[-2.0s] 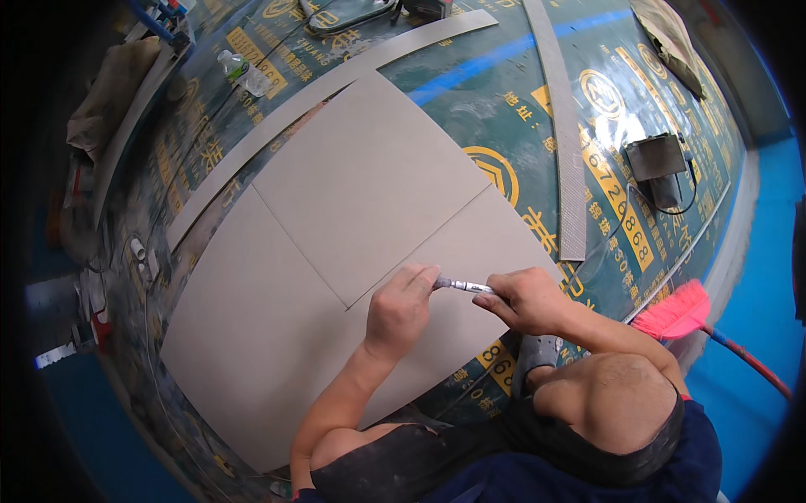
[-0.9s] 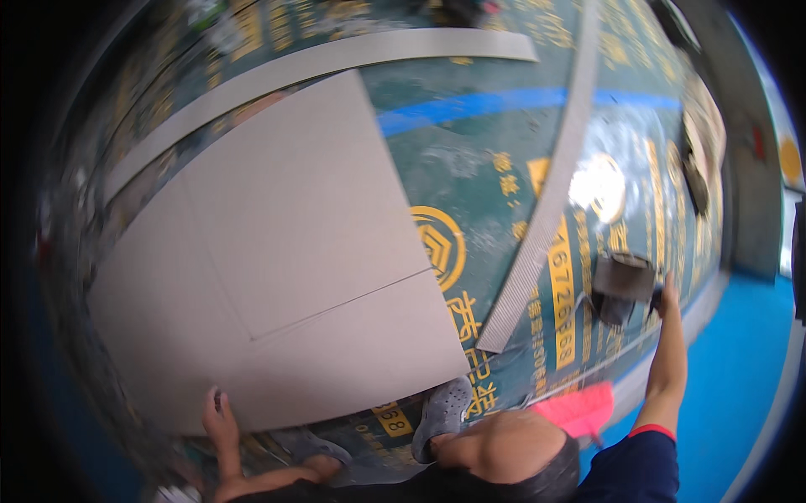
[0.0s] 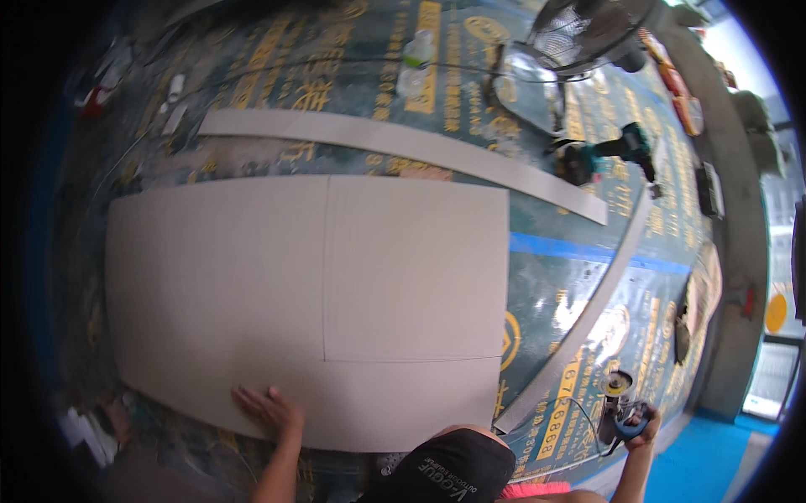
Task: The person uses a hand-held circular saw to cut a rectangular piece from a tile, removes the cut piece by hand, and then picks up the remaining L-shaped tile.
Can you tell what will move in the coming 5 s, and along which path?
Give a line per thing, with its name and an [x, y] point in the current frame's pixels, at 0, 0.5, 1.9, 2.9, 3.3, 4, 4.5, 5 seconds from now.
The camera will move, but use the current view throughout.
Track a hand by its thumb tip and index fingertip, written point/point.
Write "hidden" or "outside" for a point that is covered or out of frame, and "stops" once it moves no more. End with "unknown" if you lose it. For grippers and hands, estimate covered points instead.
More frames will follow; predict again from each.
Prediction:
hand-held circular saw: [623, 409] [669, 304] [435, 235] [347, 276] [346, 274] stops
large beige tile: [315, 308] [315, 302] [338, 297] [339, 292] stops
left hand: [271, 388]/[240, 389] [277, 386]/[244, 382] [374, 427]/[388, 422] [373, 437]/[390, 422] stops
right hand: [650, 404]/[647, 407] [706, 330]/[698, 310] [497, 323]/[485, 312] [379, 334]/[380, 333] [376, 332]/[378, 331] stops

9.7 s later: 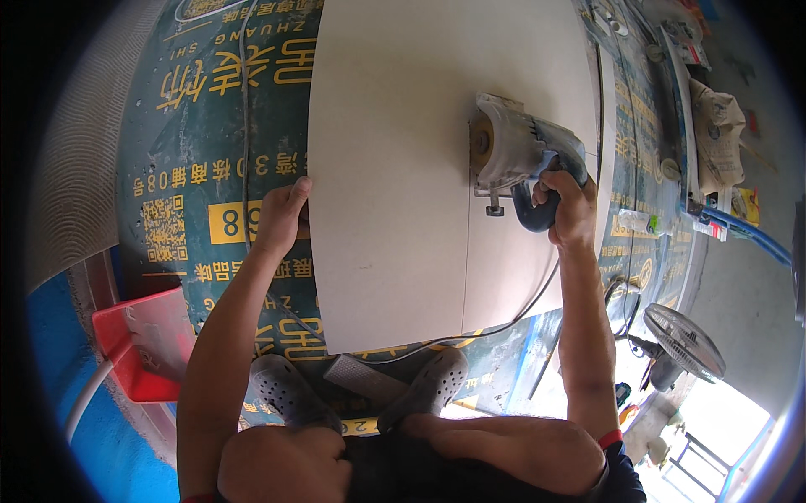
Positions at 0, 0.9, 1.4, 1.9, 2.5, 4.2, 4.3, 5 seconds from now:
hand-held circular saw: [526, 155] [525, 159] [526, 164] [526, 169] [525, 177] [523, 200] [523, 200] [521, 207]
right hand: [550, 175]/[547, 173] [550, 182]/[545, 182] [550, 188]/[546, 188] [552, 195]/[548, 195] [554, 202]/[550, 206] [554, 225]/[552, 227] [554, 225]/[552, 227] [554, 232]/[552, 233]

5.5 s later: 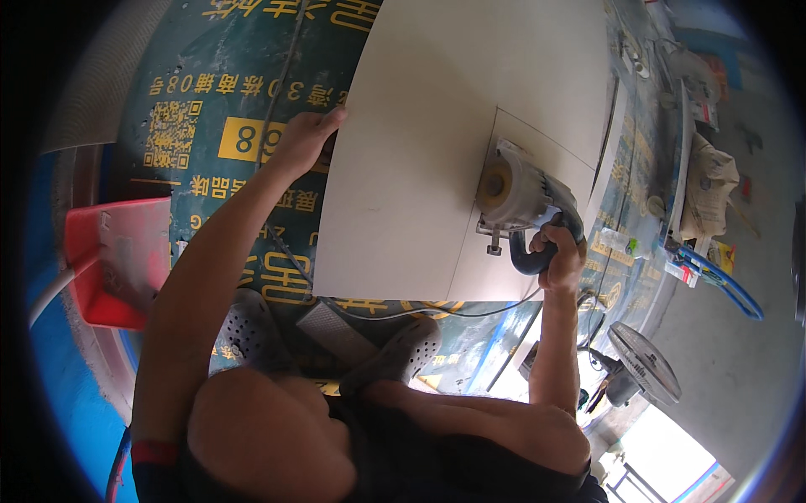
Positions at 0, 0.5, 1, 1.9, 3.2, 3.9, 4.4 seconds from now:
hand-held circular saw: [525, 199] [523, 202] [522, 206] [519, 214] [517, 231] [513, 235] [513, 238]
left hand: [342, 109]/[322, 146] [346, 110]/[329, 145] [345, 107]/[327, 147] [347, 109]/[327, 144] [338, 190]/[326, 217] stops
right hand: [551, 228]/[551, 227] [550, 231]/[550, 231] [550, 237]/[549, 233] [549, 245]/[548, 241] [542, 258]/[539, 256] [540, 265]/[536, 262] [539, 270]/[535, 267]

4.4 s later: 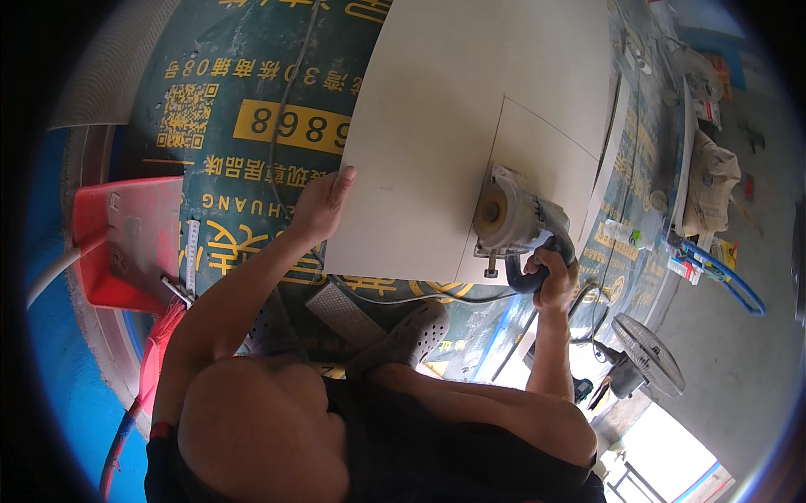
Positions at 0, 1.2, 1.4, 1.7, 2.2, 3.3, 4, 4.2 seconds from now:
hand-held circular saw: [520, 221] [517, 233] [517, 233] [514, 235] [513, 239] [510, 250] [508, 257] [508, 257]
right hand: [545, 252]/[541, 249] [541, 263]/[538, 262] [540, 266]/[539, 263] [541, 268]/[537, 266] [538, 272]/[534, 270] [534, 283]/[531, 281] [533, 291]/[529, 290] [531, 294]/[529, 292]

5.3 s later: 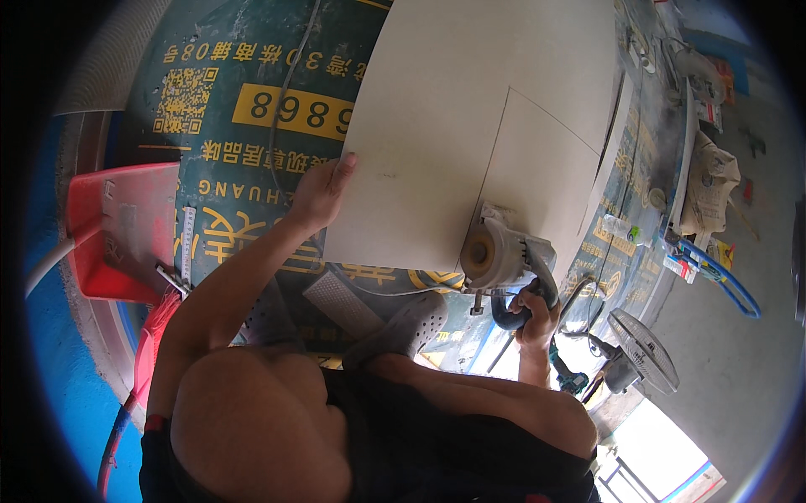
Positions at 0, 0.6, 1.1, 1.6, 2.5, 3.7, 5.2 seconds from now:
hand-held circular saw: [505, 259] [502, 264] [501, 269] [500, 272] [498, 278] [495, 280] [575, 271]
left hand: [349, 158]/[351, 182] [348, 159]/[351, 180] [348, 160]/[350, 182] [349, 160]/[351, 182] [348, 161]/[350, 183] [346, 162]/[349, 183] [310, 21]/[282, 54]
right hand: [529, 295]/[525, 292] [525, 299]/[523, 297] [525, 303]/[522, 300] [523, 308]/[520, 304] [523, 314]/[519, 311] [517, 317]/[511, 314] [605, 311]/[602, 298]

